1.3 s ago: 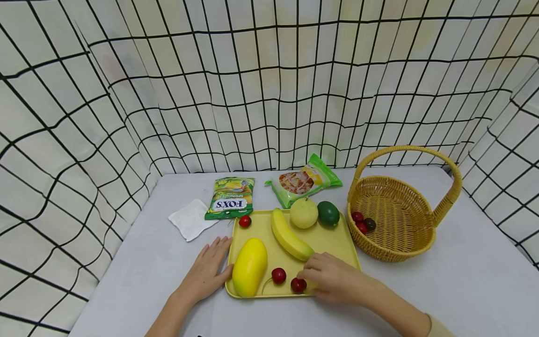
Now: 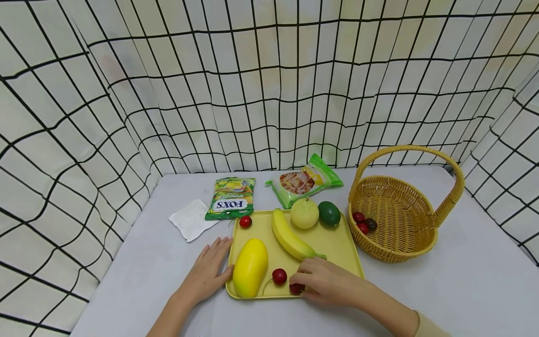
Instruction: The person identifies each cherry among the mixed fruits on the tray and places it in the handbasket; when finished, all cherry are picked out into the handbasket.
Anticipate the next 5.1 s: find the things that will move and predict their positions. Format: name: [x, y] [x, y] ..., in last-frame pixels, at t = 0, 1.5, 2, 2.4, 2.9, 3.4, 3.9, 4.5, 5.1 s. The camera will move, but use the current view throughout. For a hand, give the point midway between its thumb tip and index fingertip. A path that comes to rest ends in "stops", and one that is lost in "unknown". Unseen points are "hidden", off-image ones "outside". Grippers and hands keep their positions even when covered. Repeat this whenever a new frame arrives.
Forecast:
dark red cherry: [296, 287] [314, 266] [329, 252] [343, 242] [355, 231] [367, 226] [371, 226] stops
right hand: [287, 290] [303, 268] [318, 255] [331, 244] [343, 236] [352, 231] [356, 229] [359, 227] [361, 227]

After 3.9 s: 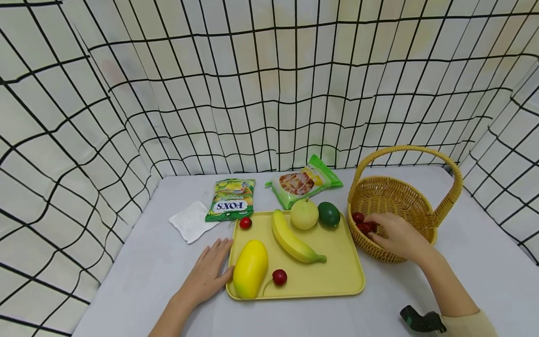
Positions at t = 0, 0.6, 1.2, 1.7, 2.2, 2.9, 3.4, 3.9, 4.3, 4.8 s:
right hand: [355, 229] [359, 227] [360, 228] [361, 227] [362, 226] [366, 219] [358, 215] [339, 217] [323, 218] [300, 222]

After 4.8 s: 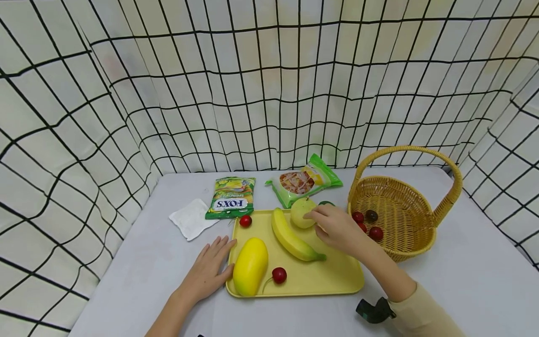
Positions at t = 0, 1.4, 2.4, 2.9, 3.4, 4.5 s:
bright red cherry: [245, 221] [245, 221] [245, 221] [247, 221] [253, 227] [260, 225]
right hand: [300, 221] [255, 219] [238, 224] [237, 226] [239, 229] [246, 228]

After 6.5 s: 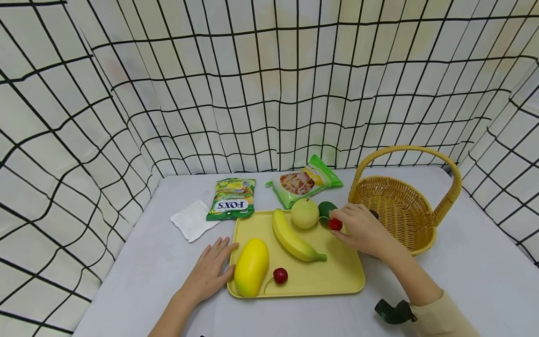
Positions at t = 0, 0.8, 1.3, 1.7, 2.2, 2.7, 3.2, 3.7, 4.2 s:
bright red cherry: [335, 224] [369, 218] [373, 220] [373, 219] [372, 220] [370, 222] stops
right hand: [320, 227] [353, 220] [359, 220] [358, 220] [358, 221] [357, 221] [359, 219] [358, 213] [347, 216]

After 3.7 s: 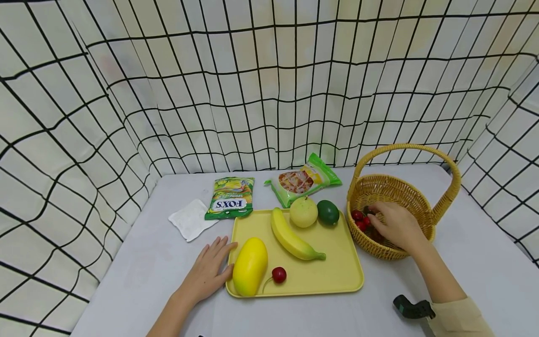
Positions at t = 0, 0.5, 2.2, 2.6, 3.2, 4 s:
right hand: [357, 212] [346, 215] [300, 251] [289, 261] [278, 270] [275, 278]

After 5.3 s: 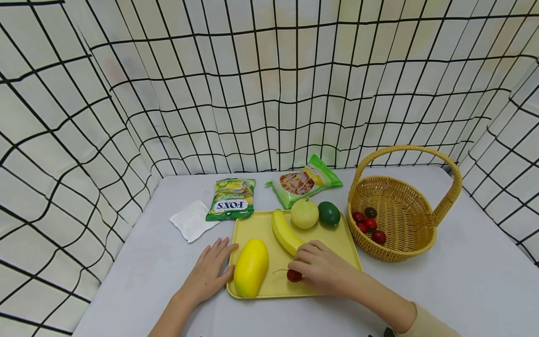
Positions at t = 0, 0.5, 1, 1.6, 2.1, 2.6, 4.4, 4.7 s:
dark red cherry: [294, 274] [306, 261] [321, 249] [341, 239] [358, 231] [367, 226] [369, 230] [369, 231]
right hand: [284, 274] [296, 261] [312, 251] [332, 240] [345, 231] [360, 226] [359, 232] [358, 232]

